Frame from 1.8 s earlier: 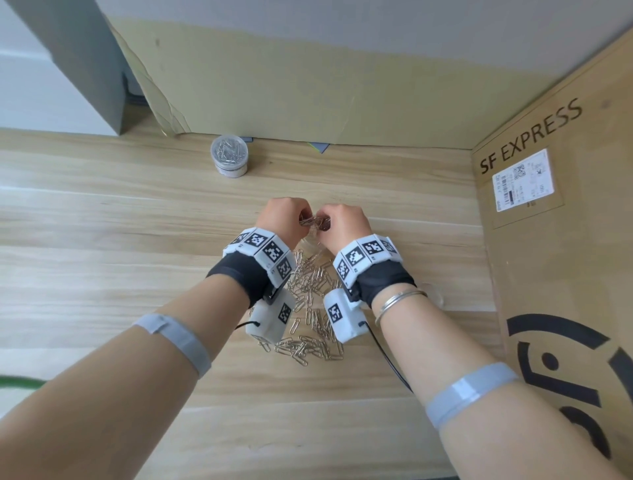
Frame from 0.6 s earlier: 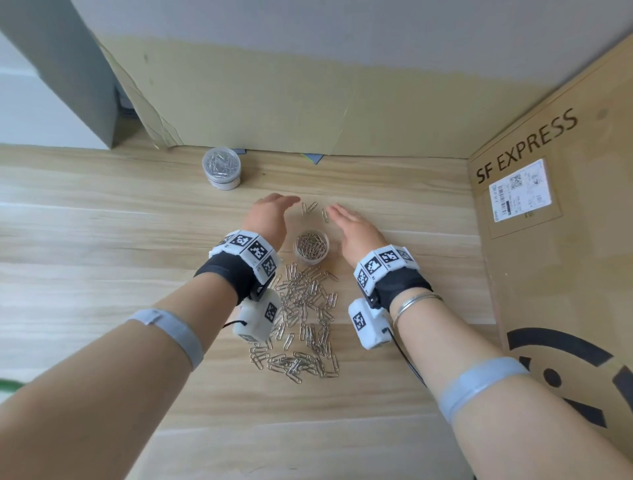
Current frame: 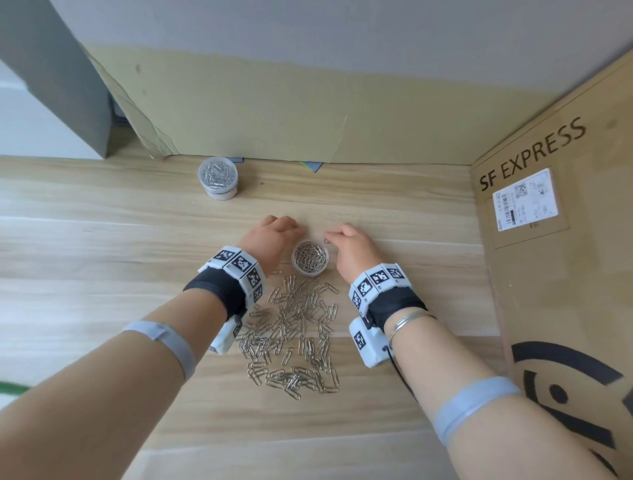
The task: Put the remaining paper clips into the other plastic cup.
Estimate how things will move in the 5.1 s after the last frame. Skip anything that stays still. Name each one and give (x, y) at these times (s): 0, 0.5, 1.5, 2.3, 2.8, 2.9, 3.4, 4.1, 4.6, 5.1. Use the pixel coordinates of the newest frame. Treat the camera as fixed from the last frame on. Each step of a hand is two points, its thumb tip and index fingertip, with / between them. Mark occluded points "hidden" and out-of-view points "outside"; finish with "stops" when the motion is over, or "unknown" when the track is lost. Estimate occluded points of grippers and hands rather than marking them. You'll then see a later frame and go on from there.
silver paper clips: (293, 332) (295, 337) (291, 326) (295, 304) (311, 249) (311, 247) (303, 338) (297, 329) (296, 309) (296, 305)
left hand: (276, 249)/(305, 222) (264, 296)/(299, 278) (277, 357)/(281, 289) (287, 311)/(287, 299) (300, 249)/(305, 243) (299, 245)/(306, 239) (301, 244)/(307, 237) (290, 324)/(288, 296) (287, 325)/(288, 292) (284, 311)/(287, 301)
right hand: (346, 246)/(325, 227) (328, 295)/(312, 284) (292, 368)/(304, 288) (299, 312)/(292, 300) (319, 253)/(313, 243) (316, 250)/(312, 241) (326, 249)/(323, 244) (299, 326)/(306, 292) (299, 330)/(295, 290) (305, 312)/(295, 299)

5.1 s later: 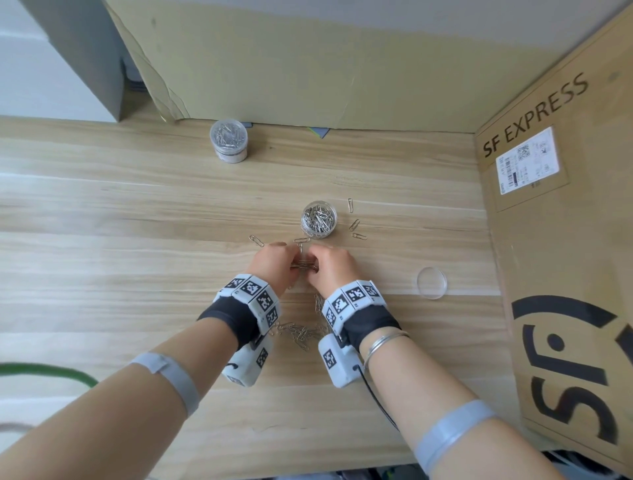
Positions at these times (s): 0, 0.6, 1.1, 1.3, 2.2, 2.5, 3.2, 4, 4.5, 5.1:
silver paper clips: (305, 264) (324, 207) (310, 303) (310, 303) (310, 303) (310, 303) (303, 300) (303, 281) (305, 280) (301, 272)
left hand: (294, 267)/(296, 260) (317, 204)/(318, 202) (297, 186)/(300, 190) (267, 214)/(276, 215) (296, 252)/(311, 243) (274, 257)/(275, 269) (287, 320)/(287, 338) (288, 300)/(290, 317) (292, 305)/(294, 254) (297, 280)/(296, 261)
right hand: (314, 268)/(304, 257) (326, 212)/(324, 205) (373, 204)/(354, 187) (367, 226)/(351, 205) (329, 266)/(326, 268) (336, 259)/(339, 289) (316, 309)/(324, 345) (302, 301)/(299, 322) (305, 312)/(325, 253) (304, 284)/(302, 261)

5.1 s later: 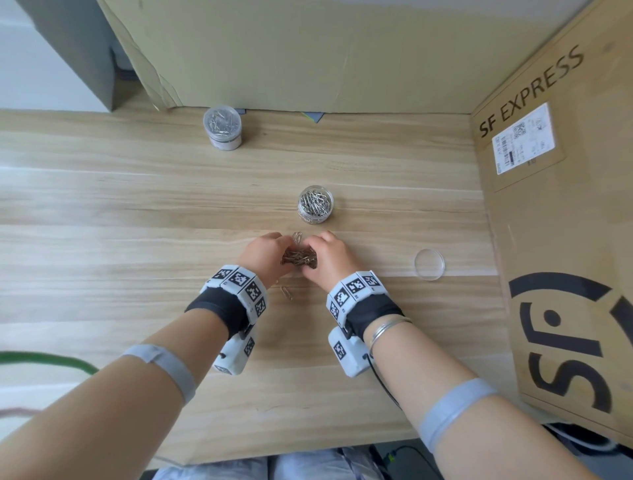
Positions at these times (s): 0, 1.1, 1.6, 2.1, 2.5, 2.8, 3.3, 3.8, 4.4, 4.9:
silver paper clips: (300, 257) (318, 192) (320, 195) (300, 260) (300, 260) (299, 258) (298, 255) (297, 249) (302, 246) (317, 197)
left hand: (295, 265)/(294, 246) (309, 196)/(310, 193) (318, 196)/(321, 180) (277, 215)/(286, 212) (282, 231)/(289, 226) (282, 260)/(285, 233) (286, 279)/(290, 238) (287, 249)/(290, 240) (291, 248)/(294, 243) (307, 197)/(310, 193)
right hand: (302, 268)/(300, 247) (318, 202)/(315, 190) (321, 201)/(320, 186) (338, 231)/(334, 210) (335, 238)/(327, 230) (320, 253)/(327, 239) (286, 288)/(307, 235) (301, 255)/(299, 239) (305, 250)/(304, 242) (321, 202)/(318, 194)

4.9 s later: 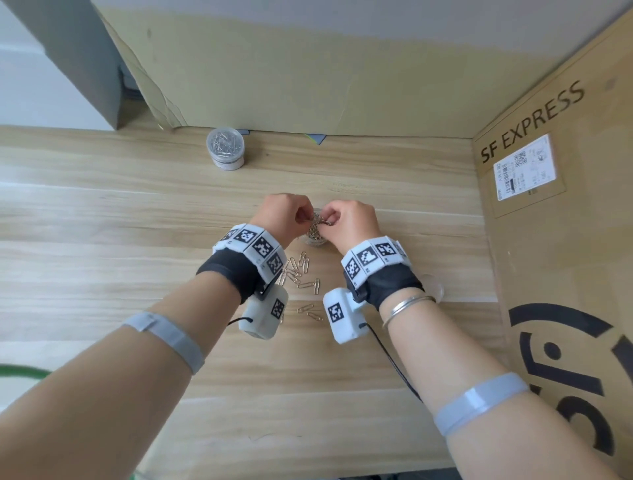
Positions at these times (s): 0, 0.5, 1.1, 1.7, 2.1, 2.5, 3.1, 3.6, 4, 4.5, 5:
silver paper clips: (316, 221) (302, 280) (302, 280) (297, 293) (299, 291) (296, 279) (301, 269) (316, 216) (302, 278) (302, 278) (297, 276)
left hand: (307, 221)/(310, 217) (319, 222)/(320, 215) (280, 226)/(283, 230) (283, 281)/(290, 275) (287, 322)/(285, 277) (291, 286)/(290, 266) (294, 270)/(292, 264) (307, 217)/(307, 214) (317, 222)/(317, 212) (286, 264)/(286, 253) (284, 279)/(291, 270)
right hand: (321, 226)/(318, 218) (330, 225)/(331, 211) (344, 263)/(342, 261) (309, 277)/(298, 270) (296, 325)/(304, 267) (303, 284)/(302, 271) (304, 274)/(300, 269) (317, 219)/(318, 212) (340, 216)/(335, 216) (314, 266)/(311, 255) (305, 274)/(305, 271)

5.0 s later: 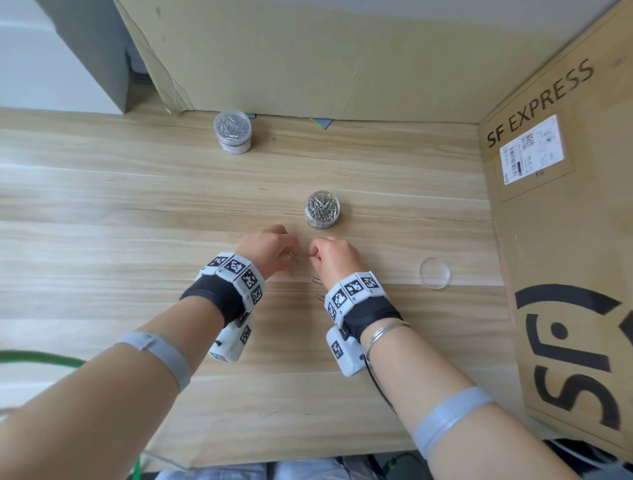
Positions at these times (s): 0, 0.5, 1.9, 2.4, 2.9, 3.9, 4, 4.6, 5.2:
silver paper clips: (304, 258) (304, 263) (318, 283) (317, 284) (321, 285) (330, 281) (329, 282) hidden hidden
left hand: (291, 261)/(298, 252) (290, 258)/(293, 254) (295, 224)/(293, 224) (291, 233)/(288, 234) (290, 230)/(288, 231) (288, 228)/(285, 230) (289, 228)/(285, 231) (293, 228)/(291, 211) (321, 234)/(313, 191)
right hand: (312, 256)/(312, 253) (317, 260)/(313, 256) (316, 278)/(321, 260) (321, 285)/(320, 285) (328, 282)/(324, 284) (339, 280)/(340, 282) (339, 281)/(341, 283) (333, 213)/(335, 217) (368, 212)/(368, 210)

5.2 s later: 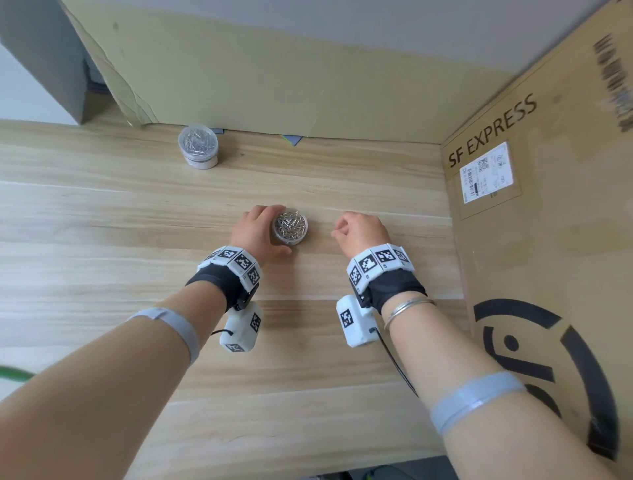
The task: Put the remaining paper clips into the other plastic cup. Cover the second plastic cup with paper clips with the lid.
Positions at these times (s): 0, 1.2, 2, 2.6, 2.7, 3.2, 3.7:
clear plastic cup: (290, 227) (303, 245) (293, 249) (288, 237) (287, 238) (270, 185) (252, 148)
clear round plastic lid: hidden (329, 249) (299, 249) (293, 236) (293, 238) (273, 180) (251, 142)
left hand: (289, 251)/(281, 207) (305, 267)/(296, 227) (295, 271)/(294, 231) (297, 259)/(288, 221) (295, 260)/(288, 223) (275, 211)/(264, 167) (231, 174)/(231, 175)
right hand: (335, 230)/(336, 227) (328, 260)/(323, 214) (297, 266)/(286, 229) (283, 254)/(295, 213) (281, 255)/(303, 222) (262, 194)/(287, 166) (245, 158)/(269, 137)

